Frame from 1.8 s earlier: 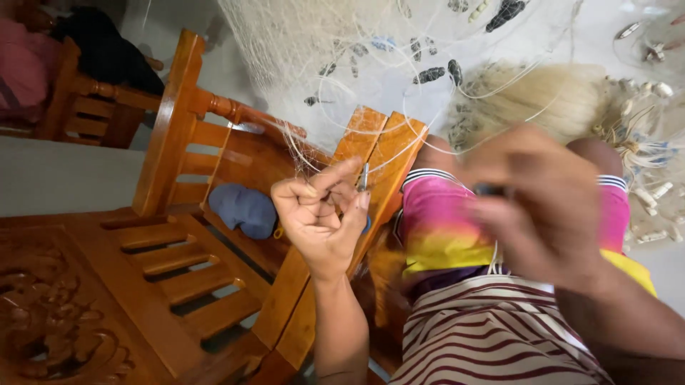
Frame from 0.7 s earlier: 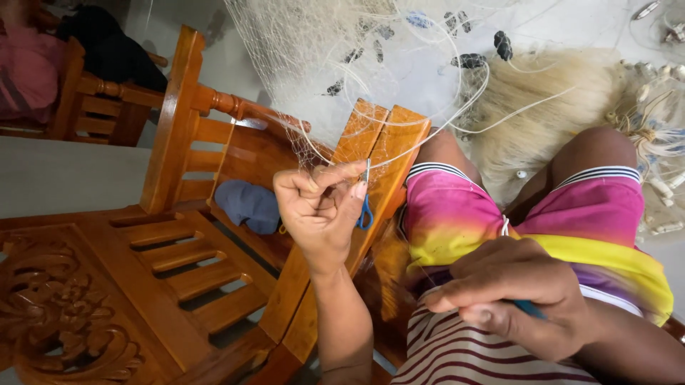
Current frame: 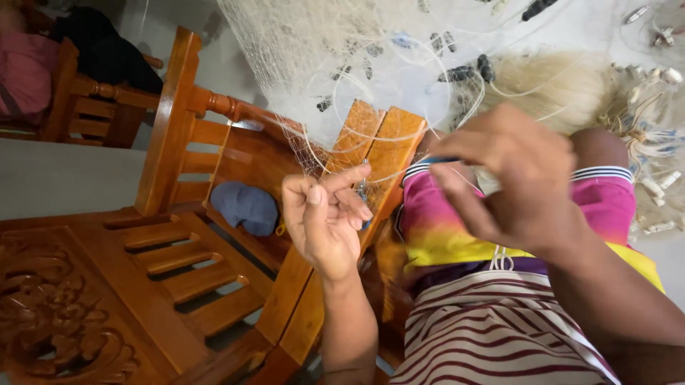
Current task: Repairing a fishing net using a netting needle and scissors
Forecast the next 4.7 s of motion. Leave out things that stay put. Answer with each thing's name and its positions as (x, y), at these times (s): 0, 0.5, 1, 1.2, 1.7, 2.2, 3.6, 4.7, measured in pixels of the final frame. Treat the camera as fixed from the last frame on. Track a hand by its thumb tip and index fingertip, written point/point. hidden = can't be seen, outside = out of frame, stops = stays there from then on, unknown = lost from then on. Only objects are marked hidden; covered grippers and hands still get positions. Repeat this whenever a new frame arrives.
blue netting needle: (439, 160) (378, 178) (362, 243) hidden hidden hidden (366, 221) (327, 222)
translucent fishing net with white cord: (308, 70) (309, 67) (304, 64) (304, 63) (314, 60) (313, 61) (306, 59) (294, 64)
left hand: (314, 192)/(315, 196) (311, 192)/(313, 195) (327, 189)/(325, 198) (329, 188)/(321, 195) (338, 184)/(333, 194) (372, 195)/(324, 199) (351, 264)/(308, 185) (284, 205)/(301, 204)
right hand: (434, 164)/(434, 153) (390, 178)/(390, 173) (373, 270)/(369, 273) (380, 237)/(379, 226) (384, 192)/(365, 169) (561, 180)/(556, 178) (385, 229)/(374, 208) (376, 201)/(385, 182)

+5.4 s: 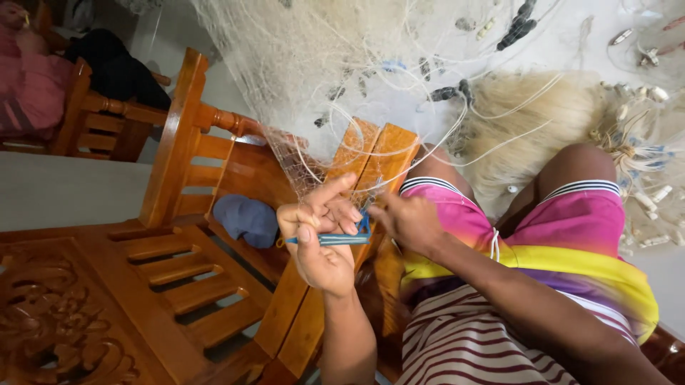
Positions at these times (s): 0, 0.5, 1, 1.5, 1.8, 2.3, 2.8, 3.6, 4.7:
blue netting needle: (332, 240) (323, 234) (334, 232) (335, 231) (346, 246) (361, 253) (364, 254) (359, 245) (373, 238)
blue-handled scissors: (367, 210) (385, 209) (404, 199) (436, 180) (442, 206) (389, 224) (395, 218) (389, 211) (401, 201)
translucent fishing net with white cord: (300, 80) (300, 88) (307, 87) (317, 93) (314, 91) (332, 102) (337, 106) (338, 103) (347, 97)
left hand: (299, 225)/(314, 223) (295, 217)/(309, 217) (302, 209)/(318, 212) (310, 211)/(325, 210) (323, 237)/(338, 234) (347, 246)/(350, 247) (347, 246)/(351, 247) (341, 233)/(345, 235) (358, 224)/(358, 229)
right hand: (375, 213)/(387, 204) (395, 205)/(393, 194) (427, 185)/(413, 140) (407, 187)/(407, 187) (447, 176)/(421, 148) (407, 239)/(401, 222) (404, 228)/(400, 207) (400, 225)/(392, 203) (406, 217)/(399, 199)

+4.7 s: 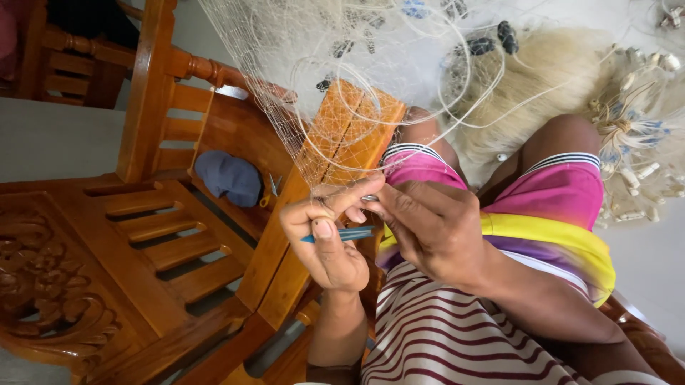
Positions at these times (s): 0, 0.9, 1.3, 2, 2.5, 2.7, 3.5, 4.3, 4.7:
blue netting needle: (342, 234) (331, 224) (337, 219) (353, 219) (362, 223) (363, 223) (337, 214) (347, 139) (336, 133)
blue-handled scissors: (371, 199) (393, 214) (392, 206) (430, 197) (418, 178) (413, 174) (449, 156) (273, 198) (273, 198)
translucent fishing net with white cord: (316, 70) (310, 55) (311, 50) (331, 37) (336, 39) (338, 40) (322, 56) outside outside
left hand: (326, 220)/(326, 223) (303, 205)/(315, 197) (312, 192)/(328, 195) (320, 194)/(336, 194) (331, 199)/(342, 199) (337, 202)/(350, 202) (304, 188)/(317, 190) (328, 105)/(342, 112) (326, 98)/(342, 106)
right hand: (382, 208)/(374, 189) (383, 197)/(374, 190) (384, 184)/(382, 181) (406, 201)/(407, 195) (414, 191)/(410, 181) (412, 187)/(407, 174) (467, 124)/(475, 125) (378, 162)/(383, 152) (429, 192)/(430, 180)

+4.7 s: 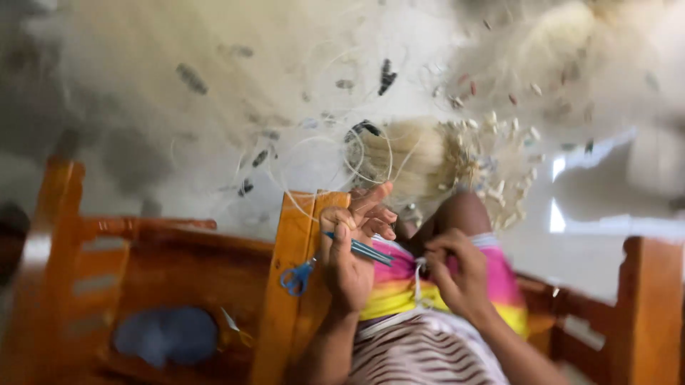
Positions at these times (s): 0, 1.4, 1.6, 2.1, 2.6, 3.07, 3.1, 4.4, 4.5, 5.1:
blue netting needle: (362, 248) (440, 305) (555, 209) (451, 279) (496, 179) (486, 250) (484, 250) (528, 289) (524, 328) outside
translucent fishing net with white cord: (236, 91) (306, 149) (289, 164) (289, 165) (283, 153) (303, 167) (300, 170) (293, 197) (296, 212) (256, 275)
left hand: (342, 224)/(352, 224) (460, 286)/(444, 268) (447, 285)/(440, 282) (463, 298)/(425, 258) (417, 277)/(415, 269) (427, 283)/(425, 280) (427, 284)/(425, 280) (428, 318)/(426, 311) (433, 331)/(429, 322) outside/(401, 380)
right hand: (428, 258)/(425, 249) (453, 301)/(440, 294) (556, 224)/(550, 215) (457, 284)/(444, 286) (510, 174)/(498, 164) (454, 273)/(449, 266) (455, 269)/(451, 263) (478, 294)/(476, 264) (469, 337)/(464, 294) outside/(413, 384)

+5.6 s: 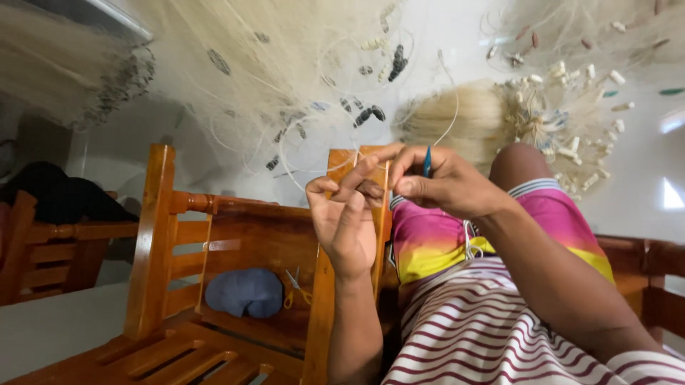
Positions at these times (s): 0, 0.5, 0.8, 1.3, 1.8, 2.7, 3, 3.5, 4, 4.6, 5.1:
blue netting needle: (427, 164) (439, 147) (448, 135) (438, 102) (420, 95) (408, 99) (407, 91) (404, 125) (402, 149) (363, 123) (352, 123)
blue-handled scissors: (341, 119) (341, 119) (341, 119) (341, 119) (341, 119) (341, 119) (341, 119) (334, 186) (348, 154) (331, 124) (316, 109)
translucent fishing net with white cord: (273, 75) (267, 38) (269, 12) outside (242, 8) (237, 23) (228, 15) (200, 41) (219, 43) (219, 38) (224, 55)
left hand: (356, 194)/(334, 186) (303, 159)/(349, 133) (345, 128)/(352, 119) (324, 138)/(326, 131) (301, 141)/(317, 144) (285, 155)/(293, 140) (282, 161)/(290, 150) (249, 182)/(254, 171) (257, 177)/(269, 165) (277, 153)/(295, 171) (283, 150)/(299, 165)
right hand: (394, 179)/(392, 180) (412, 167)/(404, 164) (418, 157)/(412, 157) (407, 130)/(404, 134) (390, 124)/(387, 128) (375, 124)/(369, 126) (370, 110)/(366, 108) (358, 183)/(352, 177) (385, 171)/(381, 162) (337, 171)/(337, 169) (319, 154)/(327, 161)

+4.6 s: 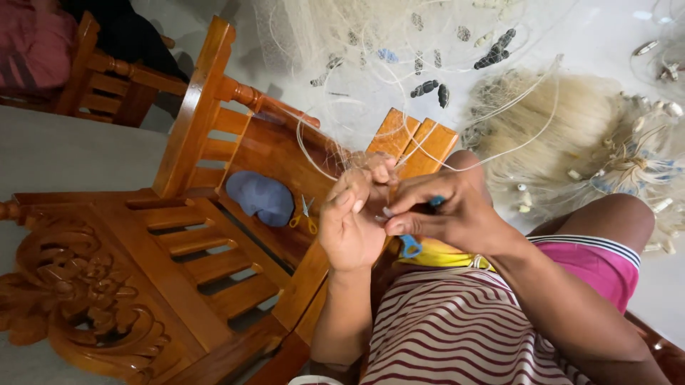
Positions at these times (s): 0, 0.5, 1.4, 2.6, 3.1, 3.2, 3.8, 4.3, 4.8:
blue netting needle: (436, 200) (425, 202) hidden (473, 199) (513, 192) (519, 191) (508, 193) (435, 228) (402, 160)
blue-handled scissors: (402, 234) (397, 229) (379, 194) stops
translucent fishing net with white cord: (337, 59) (335, 72) (322, 50) (342, 54) (321, 61) (321, 61) (327, 58) (345, 43) (352, 30)
left hand: (345, 196)/(353, 212) (351, 189)/(359, 202) (291, 193)/(301, 189) (368, 202)/(337, 181) (358, 198)/(330, 181) (357, 197)/(328, 180) (367, 201)/(335, 184) (370, 216)/(341, 194) (328, 205)/(333, 201)
right hand: (390, 233)/(391, 229) (381, 217)/(385, 222) (386, 193)/(395, 173) (414, 199)/(413, 192) (449, 183)/(450, 184) (453, 183)/(453, 181) (450, 200)/(453, 171) (402, 222)/(386, 205) (375, 170)/(366, 172)

